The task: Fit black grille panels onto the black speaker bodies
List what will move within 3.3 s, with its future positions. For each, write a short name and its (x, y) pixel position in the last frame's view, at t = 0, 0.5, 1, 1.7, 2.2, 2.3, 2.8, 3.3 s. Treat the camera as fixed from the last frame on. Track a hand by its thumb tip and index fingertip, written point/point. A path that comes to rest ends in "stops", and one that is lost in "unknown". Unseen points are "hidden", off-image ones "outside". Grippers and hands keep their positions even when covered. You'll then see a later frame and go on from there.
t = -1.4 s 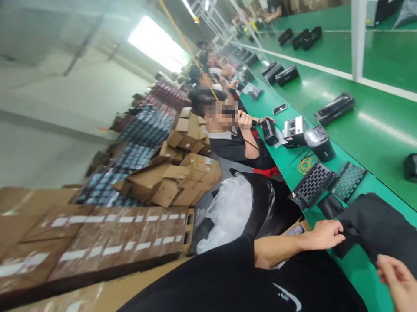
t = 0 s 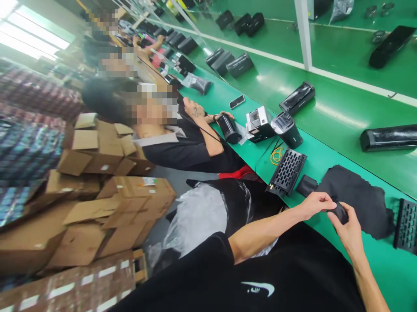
black perforated grille panel: (407, 227) (407, 227) (407, 227) (407, 227) (402, 224) (399, 224) (397, 225) (392, 221)
black fabric sleeve: (339, 213) (336, 204) (361, 210) (396, 229) (399, 231) (396, 231) (392, 230) (387, 222)
left hand: (338, 207)/(329, 207) (348, 204)/(341, 201) (340, 187)/(333, 191) (394, 217)/(387, 213) (410, 217)/(411, 215) (408, 212)/(416, 208) (402, 218)/(408, 209) (378, 202)/(382, 195)
right hand: (329, 213)/(338, 206) (360, 210)/(367, 212) (402, 232)/(401, 235) outside/(407, 230) (397, 241)/(400, 251) (394, 244)/(398, 255) (393, 237)/(392, 248) (408, 237)/(402, 241)

